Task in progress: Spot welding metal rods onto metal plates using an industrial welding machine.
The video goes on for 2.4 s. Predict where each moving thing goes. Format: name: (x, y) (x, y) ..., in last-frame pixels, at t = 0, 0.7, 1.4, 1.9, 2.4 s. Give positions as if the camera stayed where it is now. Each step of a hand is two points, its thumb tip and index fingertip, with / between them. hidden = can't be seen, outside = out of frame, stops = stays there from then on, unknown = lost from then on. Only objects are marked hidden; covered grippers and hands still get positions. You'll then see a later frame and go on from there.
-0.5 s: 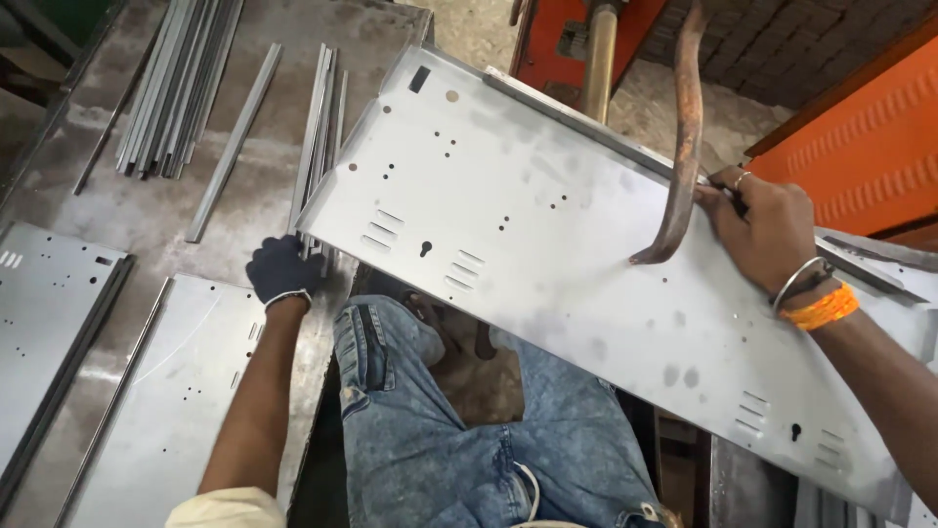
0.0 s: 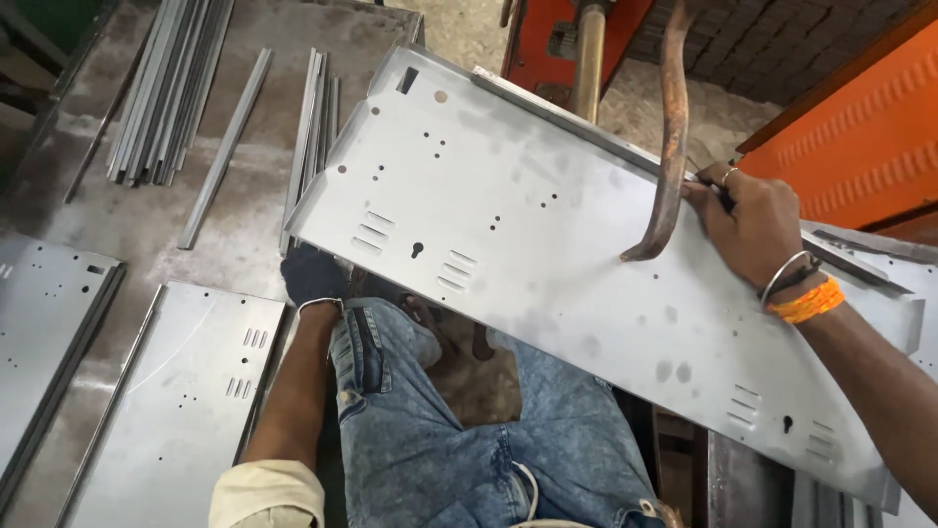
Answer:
perforated grey metal plate: (594, 268) (602, 272) (608, 294) stops
thin grey metal rod: (305, 158) (307, 185) (425, 223) (567, 269) (652, 192)
left hand: (334, 263)/(323, 260) (309, 311)/(315, 306) unknown
right hand: (688, 186)/(697, 186) (682, 185)/(688, 175) (661, 177)/(665, 164) (659, 178)/(667, 172) (668, 191)/(667, 190)

